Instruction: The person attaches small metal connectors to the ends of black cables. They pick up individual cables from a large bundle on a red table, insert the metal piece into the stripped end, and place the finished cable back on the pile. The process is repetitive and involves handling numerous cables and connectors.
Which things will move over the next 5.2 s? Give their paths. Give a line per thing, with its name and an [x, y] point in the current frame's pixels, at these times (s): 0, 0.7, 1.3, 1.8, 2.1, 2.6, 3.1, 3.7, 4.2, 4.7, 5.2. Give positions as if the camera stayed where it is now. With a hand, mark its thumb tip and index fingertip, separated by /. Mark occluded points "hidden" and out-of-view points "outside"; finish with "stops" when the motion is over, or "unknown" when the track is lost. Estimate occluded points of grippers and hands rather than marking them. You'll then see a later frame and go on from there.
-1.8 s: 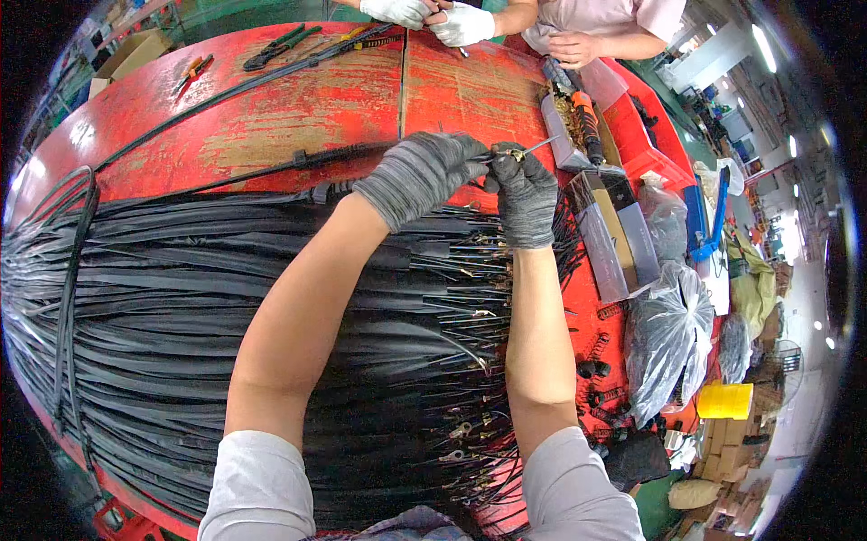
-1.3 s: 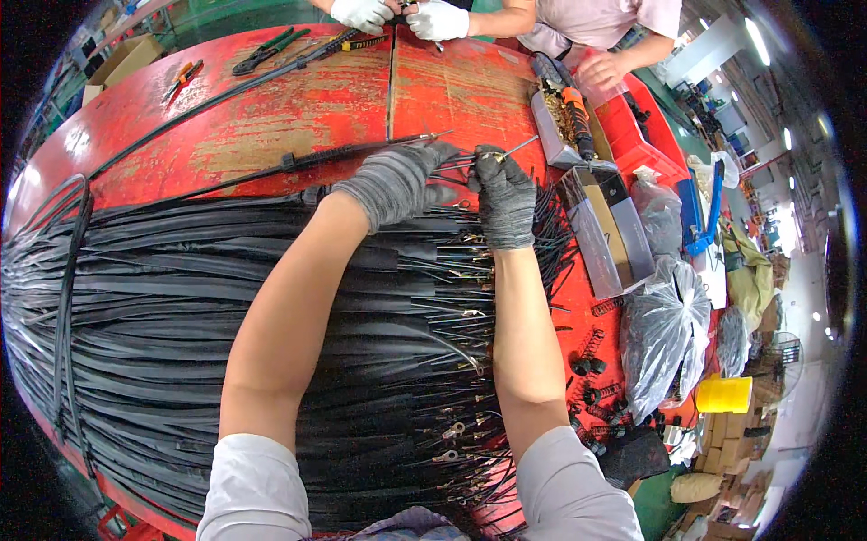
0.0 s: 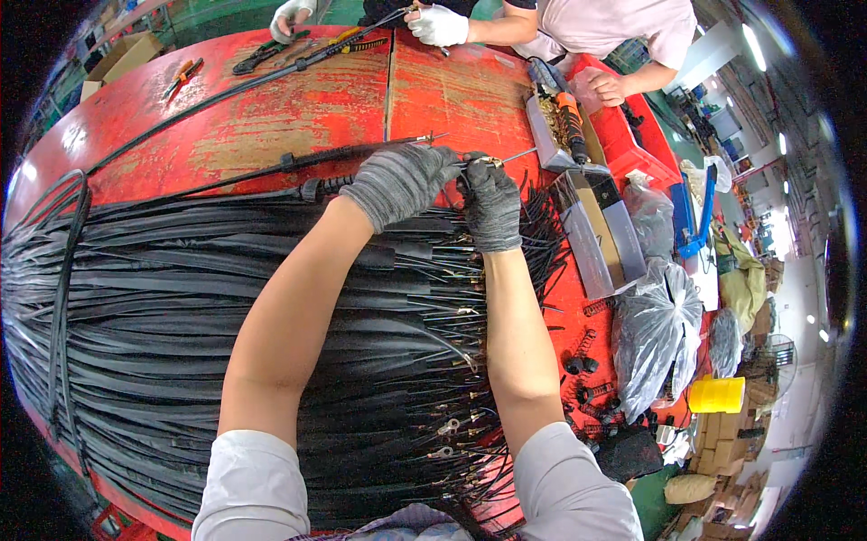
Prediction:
left hand: [448, 175]/[443, 164] [407, 163]/[403, 146] [369, 165]/[366, 164] [369, 170]/[366, 164] [370, 172]/[367, 159] [370, 168]/[376, 151] [413, 171]/[415, 158] [420, 143]/[422, 125] [456, 158]/[466, 127] [458, 141]/[458, 128] [458, 135]/[454, 130]
right hand: [473, 162]/[461, 158] [523, 168]/[528, 159] [473, 177]/[478, 175] [447, 175]/[444, 156] [442, 179]/[442, 157] [432, 180]/[436, 164] [443, 174]/[440, 159] [482, 130]/[484, 127] [482, 142]/[482, 142] [480, 144]/[476, 143] [472, 145]/[462, 151]

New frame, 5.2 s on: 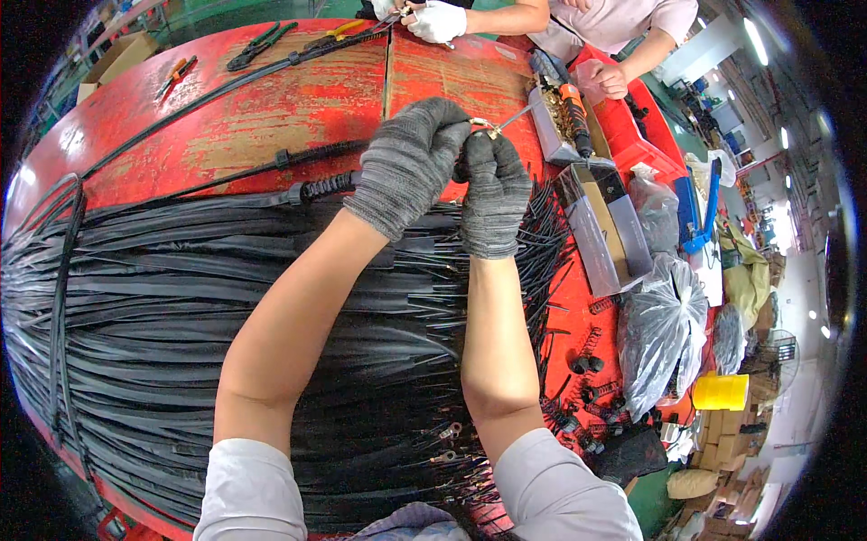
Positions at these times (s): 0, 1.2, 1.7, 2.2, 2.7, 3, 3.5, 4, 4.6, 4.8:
black cable with spring gland and brass terminal: [298, 193] [296, 198] [294, 198] [298, 195] [297, 196] [294, 196] [295, 201] [295, 198] [277, 188] [266, 188]
left hand: [458, 128]/[453, 122] [452, 126]/[450, 116] [454, 127]/[451, 117] [465, 136]/[466, 130] [461, 143]/[463, 138] [468, 150]/[480, 132] [467, 160]/[483, 141] [472, 153]/[486, 134] [451, 101]/[466, 81] [426, 98]/[457, 75]
right hand: [473, 139]/[462, 144] [496, 138]/[483, 134] [481, 139]/[484, 131] [476, 145]/[474, 143] [482, 143]/[489, 135] [482, 149]/[499, 142] [491, 150]/[511, 152] [495, 151]/[516, 143] [473, 113]/[455, 106] [461, 112]/[440, 109]

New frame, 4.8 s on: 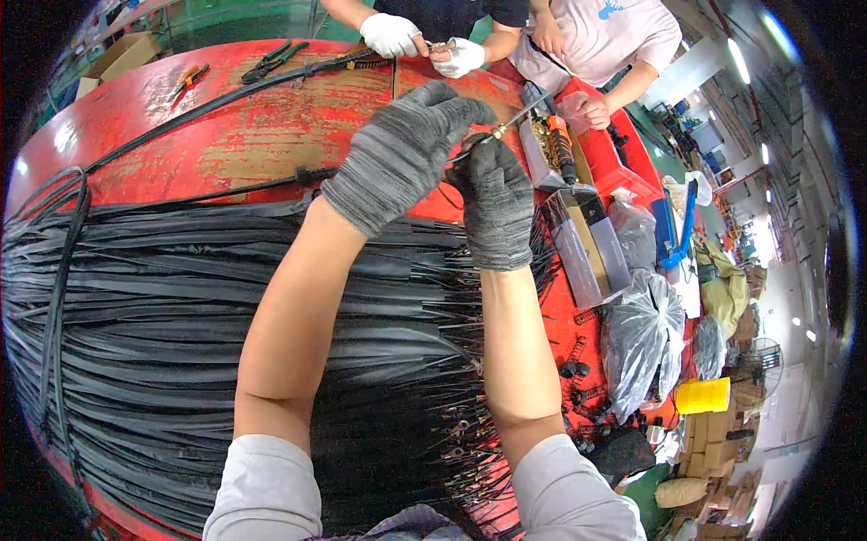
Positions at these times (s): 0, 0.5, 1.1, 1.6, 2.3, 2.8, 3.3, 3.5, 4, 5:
black cable with spring gland and brass terminal: [309, 199] [320, 201] [323, 209] [321, 209] [327, 193] [325, 191] [329, 201] [328, 202] [328, 200] [327, 191]
left hand: [455, 135]/[480, 117] [476, 174]/[481, 141] [477, 195]/[471, 174] [480, 186]/[471, 174] [451, 182]/[444, 170] [439, 187]/[437, 176] [446, 199]/[445, 189] [448, 202]/[445, 192] [439, 166]/[440, 161] [389, 177]/[389, 162]
right hand: [483, 148]/[462, 144] [497, 156]/[490, 149] [498, 178]/[487, 163] [489, 169]/[487, 163] [483, 174]/[475, 166] [471, 171]/[459, 175] [470, 175]/[458, 189] [472, 175]/[459, 192] [440, 190]/[453, 185] [558, 200]/[558, 186]

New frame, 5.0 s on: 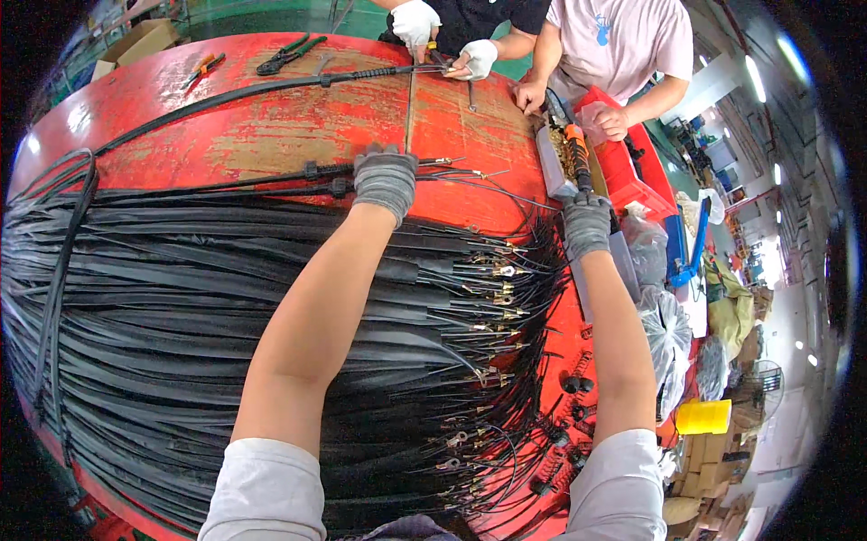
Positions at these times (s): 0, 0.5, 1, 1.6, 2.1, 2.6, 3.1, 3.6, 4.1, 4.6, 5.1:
black sleeved cable with metal terminals: hidden hidden hidden hidden hidden hidden hidden hidden [248, 220] [240, 210] [199, 328]
left hand: [402, 177]/[403, 162] [398, 182]/[391, 182] [415, 205]/[404, 202] [382, 300]/[380, 277] [329, 447]/[328, 433] [330, 440]/[329, 424] [320, 431]/[318, 414] [360, 218]/[345, 201] [374, 213]/[363, 191] [461, 208]/[449, 192] [453, 383]/[458, 344]
right hand: [573, 210]/[573, 196] [498, 239]/[504, 221] [475, 258]/[477, 246] [479, 244]/[483, 234] [463, 404]/[471, 379] [467, 405]/[471, 388] [466, 411]/[472, 395] [471, 416]/[478, 403] [472, 416]/[476, 404] [491, 404]/[511, 386] [579, 322]/[580, 300]

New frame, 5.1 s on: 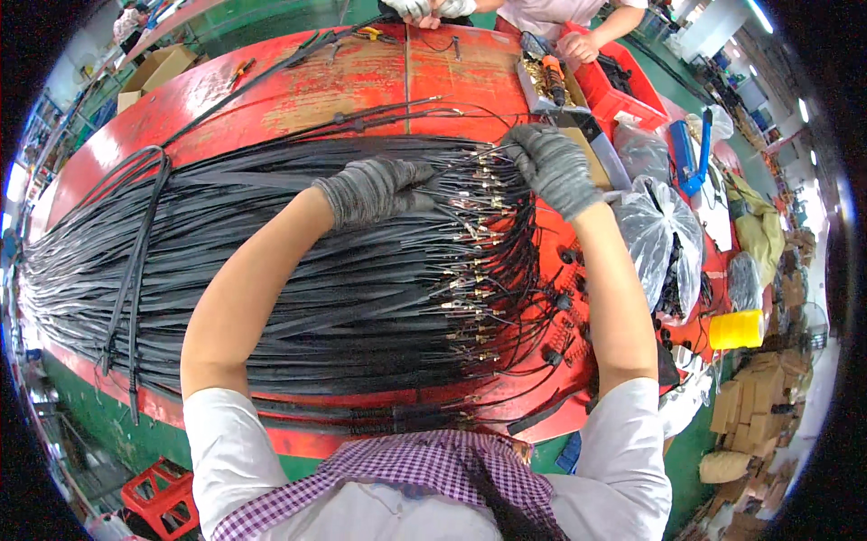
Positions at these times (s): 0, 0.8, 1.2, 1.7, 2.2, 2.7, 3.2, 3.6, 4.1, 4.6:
black sleeved cable with metal terminals: [271, 180] [312, 190] [320, 182] [344, 171] [310, 156] [310, 155] [317, 152] [315, 157] [327, 159] [349, 161]
black spiral strain-relief connector: hidden hidden hidden [571, 263] [596, 223] [577, 231] [570, 244] [595, 261] [584, 275] [552, 256]
left hand: [424, 202]/[428, 183] [419, 197]/[425, 185] [424, 205]/[434, 188] [484, 184]/[490, 167] [462, 171]/[462, 166] [467, 170]/[468, 160] [472, 167]/[476, 159] [465, 173]/[466, 169] [478, 194]/[477, 191] [468, 224]/[481, 198]
right hand: [506, 154]/[509, 144] [624, 277]/[626, 268] [594, 313]/[599, 300] [570, 280]/[566, 270] [596, 237]/[601, 223] [581, 243]/[584, 226] [575, 259]/[566, 239] [607, 272]/[585, 262] [598, 276]/[571, 274] [548, 246]/[532, 244]

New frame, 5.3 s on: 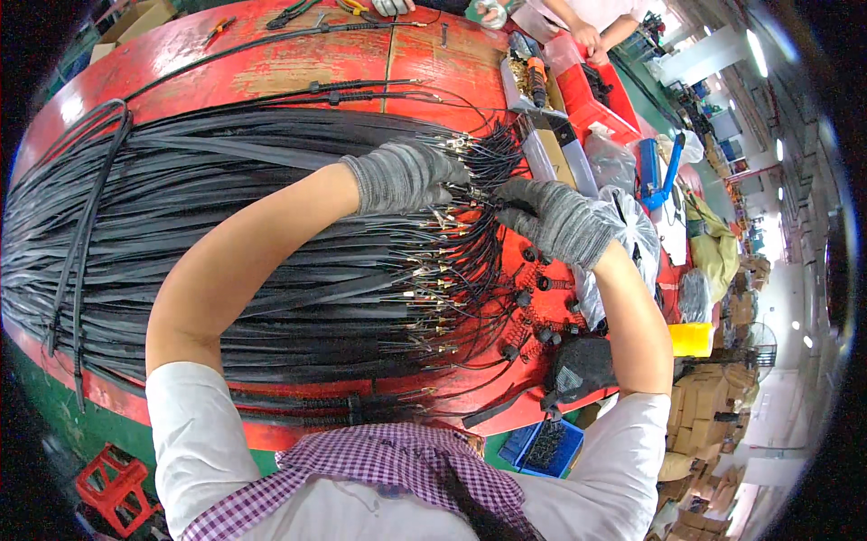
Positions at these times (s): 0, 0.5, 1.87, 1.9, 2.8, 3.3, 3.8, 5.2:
black sleeved cable with metal terminals: [278, 157] [266, 158] [248, 157] [248, 158] [220, 173] [226, 166] [223, 169] [227, 174]
black spiral strain-relief connector: [489, 200] [457, 198] [418, 185] [419, 187] [409, 186] [391, 186] [378, 198] [369, 203]
left hand: [444, 201]/[462, 179] [423, 207]/[444, 185] [372, 193]/[373, 179] [373, 193]/[373, 180] [375, 188]/[375, 188] [372, 189]/[377, 170] [356, 196]/[374, 171] [342, 206]/[339, 198]
right hand: [507, 217]/[502, 201] [481, 209]/[475, 193] [436, 196]/[434, 190] [437, 195]/[434, 190] [431, 189]/[425, 167] [408, 194]/[409, 176] [395, 204]/[406, 199] [385, 212]/[393, 206]

